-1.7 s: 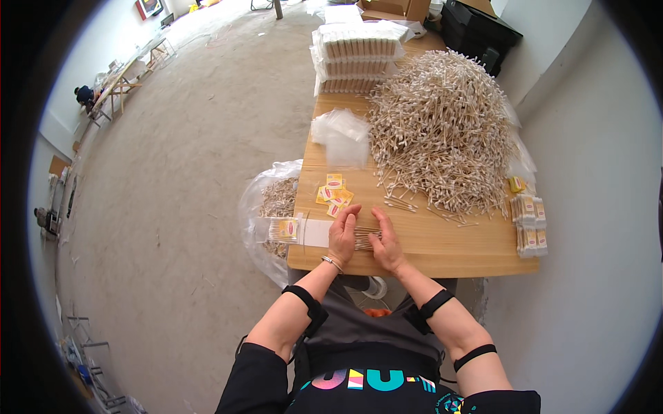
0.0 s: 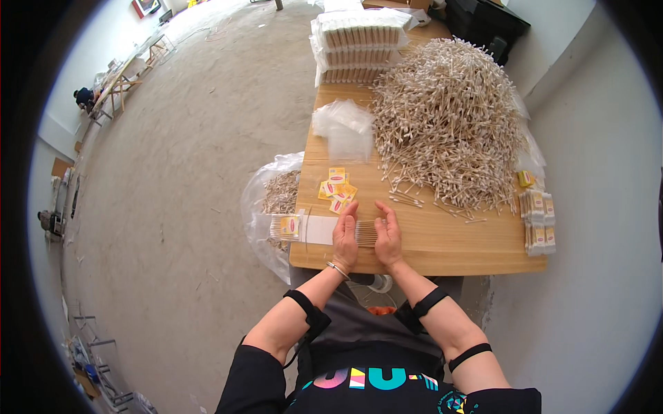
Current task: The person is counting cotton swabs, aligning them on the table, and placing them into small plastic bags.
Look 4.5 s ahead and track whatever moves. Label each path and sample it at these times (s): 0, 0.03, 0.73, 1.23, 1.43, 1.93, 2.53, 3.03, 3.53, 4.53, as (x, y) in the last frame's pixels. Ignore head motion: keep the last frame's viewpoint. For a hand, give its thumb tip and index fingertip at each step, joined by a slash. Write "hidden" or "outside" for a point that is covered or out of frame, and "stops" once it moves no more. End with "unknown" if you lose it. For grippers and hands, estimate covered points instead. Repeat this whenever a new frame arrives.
left hand: (348, 215)/(354, 203) (348, 215)/(354, 203) (347, 215)/(354, 204) (347, 214)/(354, 204) (346, 217)/(354, 207) (344, 218)/(352, 209) (363, 272)/(362, 244) (367, 269)/(361, 242) (369, 269)/(361, 237) (367, 253)/(363, 229)
right hand: (379, 221)/(379, 204) (379, 221)/(380, 204) (383, 227)/(389, 204) (360, 254)/(377, 220) (358, 256)/(376, 221) unknown

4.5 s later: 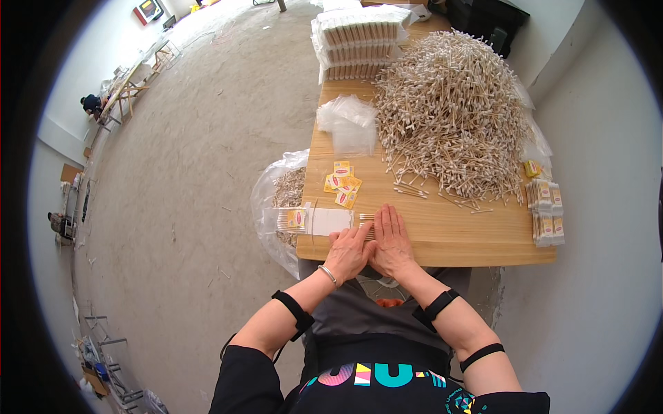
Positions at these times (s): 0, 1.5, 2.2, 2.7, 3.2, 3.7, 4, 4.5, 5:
bunch of cotton swabs: (369, 224) (337, 222) (317, 220) (306, 221) hidden hidden hidden hidden hidden
left hand: (374, 245)/(369, 221) (327, 211)/(326, 196) (289, 206)/(298, 199) (289, 206)/(301, 200) (286, 202)/(303, 196) (291, 203)/(305, 198) (281, 200)/(277, 191) (389, 228)/(392, 216) (391, 229)/(392, 223)
right hand: (370, 246)/(380, 211) (331, 246)/(347, 213) (308, 244)/(327, 209) (302, 239)/(321, 206) (301, 211)/(314, 189) (304, 209)/(310, 189) (400, 191)/(404, 174) (404, 222)/(403, 216) (429, 206)/(433, 198)

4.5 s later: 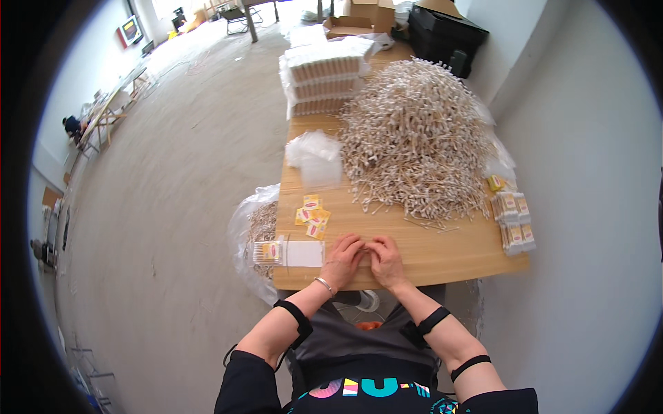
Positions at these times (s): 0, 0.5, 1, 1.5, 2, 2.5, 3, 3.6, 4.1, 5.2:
bunch of cotton swabs: hidden (374, 253) (373, 252) (358, 244) (360, 250) (371, 252) (374, 248) (364, 252) (368, 252) (358, 251)
left hand: (360, 255)/(362, 243) (362, 256)/(363, 250) (363, 255)/(364, 250) (363, 256)/(364, 251) (360, 252)/(355, 232) (362, 257)/(361, 241) (364, 254)/(365, 247) (364, 257)/(362, 238) (365, 259)/(363, 242) (362, 257)/(352, 229)
right hand: (374, 248)/(373, 242) (398, 231)/(401, 223) (384, 208)/(383, 194) (364, 232)/(360, 221) (368, 241)/(366, 231) (399, 236)/(400, 230) (396, 222)/(396, 218) (370, 244)/(366, 241) (387, 230)/(388, 226) (365, 230)/(367, 227)

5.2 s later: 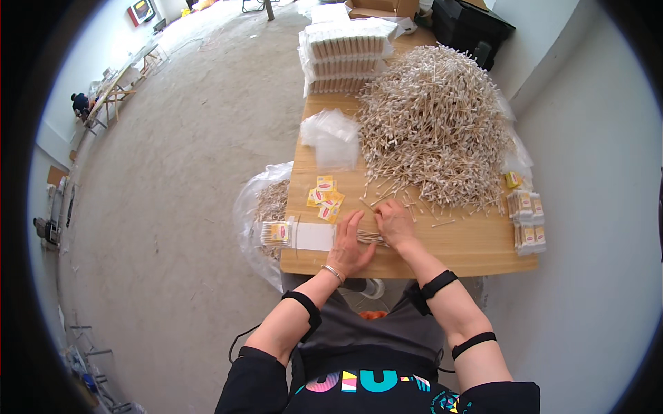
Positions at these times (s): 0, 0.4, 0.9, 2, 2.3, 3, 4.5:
left hand: (373, 244)/(365, 214) (374, 249)/(372, 222) (362, 236)/(360, 216) (372, 242)/(373, 224) (372, 245)/(374, 226) (353, 230)/(353, 210) (370, 236)/(364, 218)
right hand: (377, 216)/(379, 213) (399, 227)/(396, 220) (372, 230)/(380, 209) (388, 235)/(392, 217) (395, 214)/(396, 207) (375, 219)/(374, 215) (378, 225)/(379, 221)

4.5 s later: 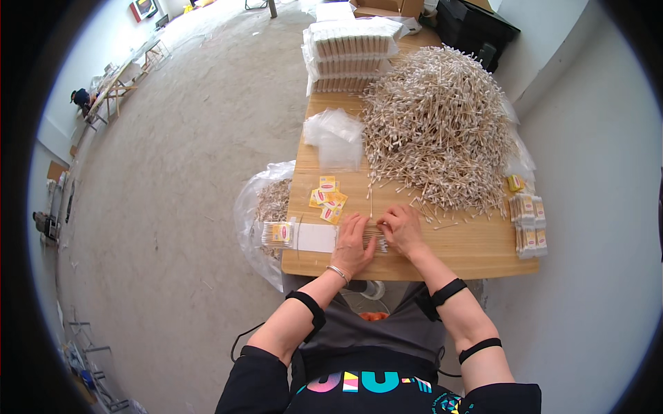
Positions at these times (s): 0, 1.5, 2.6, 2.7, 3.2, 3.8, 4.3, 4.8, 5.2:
bunch of cotton swabs: (374, 239) (361, 238) (359, 238) (359, 238) (364, 239) (363, 239) (363, 239) (362, 239) (358, 240)
left hand: (372, 238)/(367, 219) (344, 221)/(349, 210) stops

